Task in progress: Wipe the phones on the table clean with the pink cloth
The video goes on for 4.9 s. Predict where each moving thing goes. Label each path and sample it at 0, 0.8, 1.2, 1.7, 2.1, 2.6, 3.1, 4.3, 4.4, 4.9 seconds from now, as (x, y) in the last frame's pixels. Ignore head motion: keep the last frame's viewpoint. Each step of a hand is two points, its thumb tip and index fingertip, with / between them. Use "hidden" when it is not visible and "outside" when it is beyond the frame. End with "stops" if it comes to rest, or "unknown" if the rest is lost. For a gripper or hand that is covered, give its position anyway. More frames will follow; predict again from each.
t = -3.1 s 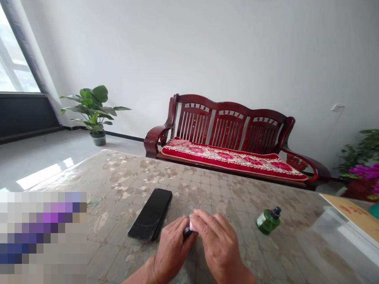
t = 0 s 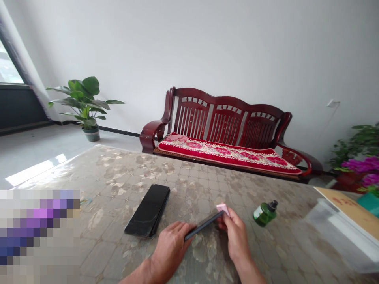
dark blue smartphone: (204, 225) (202, 227) (201, 225) (201, 223) (200, 223) (202, 223) (203, 214) stops
small pink cloth: (222, 208) (211, 199) (209, 196) (210, 194) (201, 203) (204, 216) (205, 200) (204, 203) stops
stack of black phones: (148, 210) (148, 210) (148, 210) (148, 210) (148, 210) (148, 210) (148, 210) (155, 200) (156, 198) (156, 194)
left hand: (190, 236)/(196, 230) (195, 264)/(205, 232) (203, 259)/(206, 230) (206, 255)/(206, 231) (203, 254)/(205, 232) (201, 251)/(205, 238) (194, 232)/(202, 222) (151, 230)/(164, 208) (153, 224)/(165, 204) (156, 215)/(164, 196)
right hand: (223, 210)/(220, 205) (211, 201)/(208, 197) (206, 197)/(205, 196) (211, 194)/(205, 191) (207, 204)/(198, 203) (208, 222)/(200, 216) (209, 205)/(200, 202) stops

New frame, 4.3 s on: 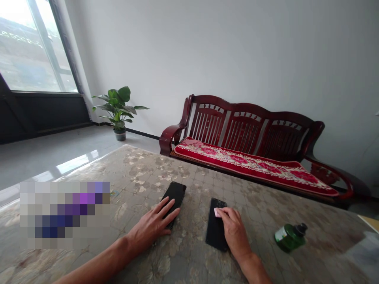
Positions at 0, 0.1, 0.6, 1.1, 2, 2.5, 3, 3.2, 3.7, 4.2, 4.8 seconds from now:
dark blue smartphone: (217, 224) (217, 224) (217, 224) (217, 224) (218, 220) (218, 221) (218, 221) (218, 220) (216, 215) stops
green spray bottle: (290, 237) (290, 237) (290, 237) (290, 237) (290, 237) (288, 226) (283, 208) stops
left hand: (166, 231)/(180, 211) (168, 226)/(180, 207) (171, 217)/(180, 199) (213, 259)/(219, 249) (201, 240)/(219, 237) (199, 240)/(219, 237) (203, 238)/(220, 235) (204, 238)/(220, 236) (214, 236)/(222, 237) (214, 238)/(223, 236) (218, 239)/(224, 240)
right hand: (224, 218)/(215, 209) (224, 217)/(215, 209) (225, 217)/(215, 209) (225, 218)/(215, 210) (267, 255)/(269, 249) (277, 229)/(283, 227) (276, 212)/(283, 209) (273, 224)/(279, 220) (221, 212)/(214, 202) (228, 226)/(217, 211) (228, 225)/(215, 210)

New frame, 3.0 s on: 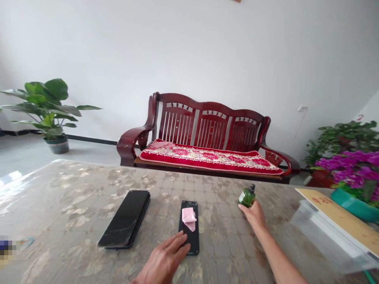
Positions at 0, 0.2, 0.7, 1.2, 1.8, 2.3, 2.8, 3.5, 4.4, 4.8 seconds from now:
dark blue smartphone: (189, 230) (189, 229) (186, 224) (188, 223) (188, 224) (188, 222) (189, 225) (189, 225) (190, 218) (186, 213)
small pink cloth: (189, 218) (189, 218) (186, 213) (190, 223) (190, 224) (184, 220) (193, 214) (193, 227) (206, 220) (207, 217)
left hand: (172, 258)/(191, 247) (173, 258)/(191, 247) (184, 252)/(192, 249) (184, 254)/(194, 248) (187, 255)/(194, 252) (187, 254)/(193, 252) (185, 257)/(193, 249) (183, 249)/(191, 246) (193, 247)/(192, 222) (168, 235)/(175, 225)
right hand: (242, 203)/(247, 198) (240, 215)/(245, 209) (191, 220)/(183, 211) (200, 232)/(186, 220) (200, 232)/(184, 219) (196, 228)/(180, 216) (203, 224)/(188, 210) (203, 235)/(188, 222) (209, 223)/(205, 213) (211, 220)/(207, 212)

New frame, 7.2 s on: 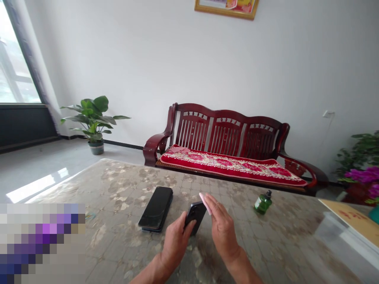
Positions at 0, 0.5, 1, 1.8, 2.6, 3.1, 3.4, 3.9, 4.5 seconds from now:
dark blue smartphone: (195, 217) (195, 217) (196, 220) (196, 222) (200, 223) (200, 219) (198, 221) (200, 226) (206, 231)
small pink cloth: (205, 203) (208, 208) (202, 210) (201, 219) (213, 212) (219, 215) (213, 209) (208, 210) (209, 212)
left hand: (192, 220)/(191, 223) (194, 220)/(194, 212) (192, 220)/(190, 213) (193, 226)/(193, 228) (192, 227)/(191, 227) (191, 226)/(191, 221) (191, 227)/(191, 213) (193, 249)/(200, 222) (201, 261)/(202, 234)
right hand: (212, 209)/(205, 197) (206, 209)/(204, 200) (205, 210)/(197, 202) (208, 226)/(199, 212) (219, 218)/(210, 206) (222, 217)/(216, 209) (217, 214)/(211, 204) (213, 215)/(204, 207) (214, 217)/(203, 209)

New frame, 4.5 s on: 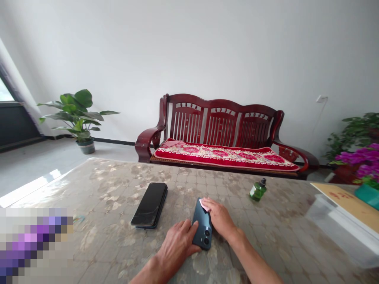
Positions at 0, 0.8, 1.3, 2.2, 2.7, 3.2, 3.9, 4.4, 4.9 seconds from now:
dark blue smartphone: (202, 223) (202, 225) (203, 225) (203, 223) (202, 224) (203, 219) (202, 213) stops
small pink cloth: (204, 204) (200, 209) (200, 215) (206, 215) (200, 210) (201, 234) (202, 237) (216, 215) (205, 217)
left hand: (197, 252)/(198, 226) (201, 250)/(203, 234) (203, 250)/(204, 239) (203, 251)/(203, 240) (202, 251)/(201, 241) (194, 228)/(196, 231) (193, 215)/(203, 203) (198, 238)/(196, 215) (200, 242)/(203, 225)
right hand: (210, 209)/(199, 201) (206, 217)/(197, 206) (208, 222)/(196, 210) (214, 224)/(203, 210) (208, 217)/(196, 207) (207, 240)/(196, 228) (208, 240)/(196, 235) (223, 218)/(214, 209) (208, 226)/(201, 214)

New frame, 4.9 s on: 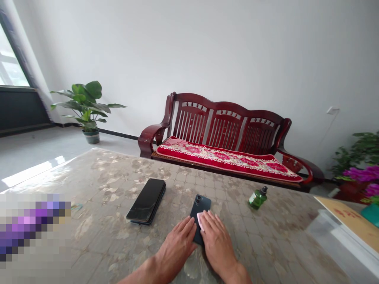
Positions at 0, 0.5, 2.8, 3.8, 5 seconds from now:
dark blue smartphone: (198, 216) (199, 221) (200, 213) (191, 214) (198, 212)
small pink cloth: (201, 219) (202, 201) (202, 207) (197, 209) (211, 203)
left hand: (193, 244)/(199, 227) (193, 244)/(199, 229) (199, 234)/(202, 228) (184, 220)/(186, 219) (183, 219)/(185, 217)
right hand: (204, 229)/(197, 215) (199, 211)/(198, 202) (204, 215)/(201, 203) (204, 220)/(197, 205) (216, 210)/(212, 198)

